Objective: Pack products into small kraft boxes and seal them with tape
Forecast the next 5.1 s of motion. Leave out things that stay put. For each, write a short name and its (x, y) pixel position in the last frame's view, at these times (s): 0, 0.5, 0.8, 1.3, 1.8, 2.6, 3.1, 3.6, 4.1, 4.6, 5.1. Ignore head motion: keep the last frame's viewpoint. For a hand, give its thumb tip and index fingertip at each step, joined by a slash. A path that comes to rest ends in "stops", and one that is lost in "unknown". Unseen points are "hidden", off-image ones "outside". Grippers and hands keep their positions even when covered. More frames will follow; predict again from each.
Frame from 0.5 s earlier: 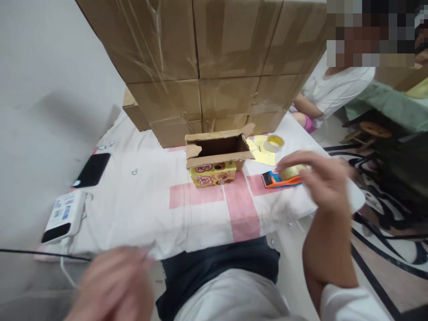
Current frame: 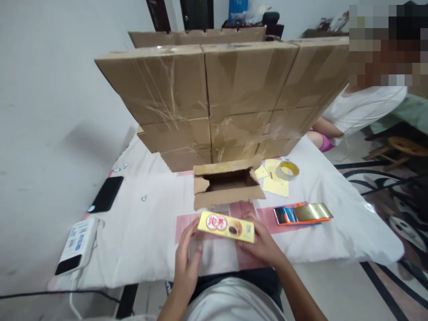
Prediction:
yellow snack box: (226, 226) (259, 181) (237, 195) (236, 197) (223, 186) (232, 187) (228, 182) (239, 181) (234, 177) (235, 172) (235, 172)
small kraft box: (228, 186) (226, 196) (232, 179) (230, 181) (230, 199) (233, 198) (232, 195) (233, 198) (229, 198) (232, 197) (229, 195)
left hand: (199, 242)/(197, 223) (202, 185)/(190, 170) (207, 185)/(200, 164) (195, 175)/(196, 168) (195, 177)/(200, 168) (193, 177)/(200, 170) (222, 189)/(230, 189) (226, 185)/(235, 180) (219, 185)/(224, 180) (218, 181)/(222, 167) (217, 179)/(217, 165)
right hand: (239, 240)/(239, 226) (280, 188)/(285, 164) (257, 193)/(254, 174) (262, 188)/(249, 175) (244, 185)/(232, 171) (242, 182)/(237, 164) (240, 172)/(239, 163) (242, 169)/(242, 163) (244, 165)/(240, 163) (262, 175)/(259, 160) (274, 182)/(276, 167)

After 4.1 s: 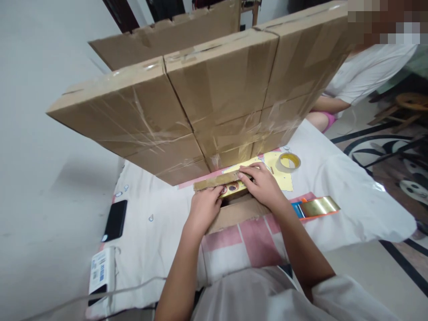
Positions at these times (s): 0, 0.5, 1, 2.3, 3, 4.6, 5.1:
small kraft box: (233, 203) (235, 203) (232, 201) (229, 195) stops
left hand: (219, 198)/(223, 191) (216, 198)/(217, 182) (215, 194)/(213, 178) (203, 210)/(197, 192) (222, 210)/(220, 194) unknown
right hand: (240, 175)/(236, 171) (260, 185)/(255, 168) (273, 187)/(274, 170) (273, 206)/(263, 175) (251, 198)/(251, 177) unknown

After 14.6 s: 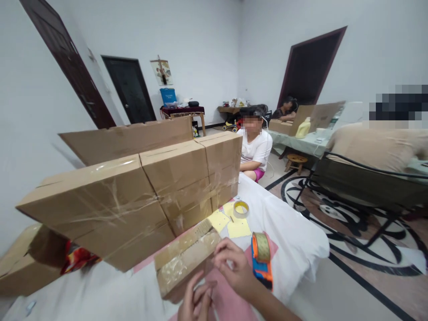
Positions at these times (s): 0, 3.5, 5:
right hand: (215, 260)/(214, 266) (200, 248)/(200, 252) (189, 240)/(190, 242)

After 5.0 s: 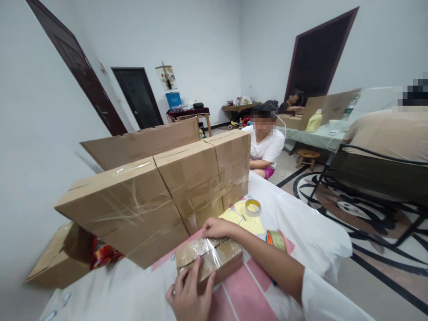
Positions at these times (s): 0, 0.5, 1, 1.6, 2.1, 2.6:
left hand: (206, 269)/(199, 259) (207, 270)/(200, 260) (207, 269)/(200, 260) (210, 270)/(200, 260) (209, 271)/(204, 263) (213, 270)/(208, 261)
right hand: (204, 238)/(205, 240) (203, 234)/(201, 234) (200, 225)/(199, 234) (199, 235)/(199, 236) stops

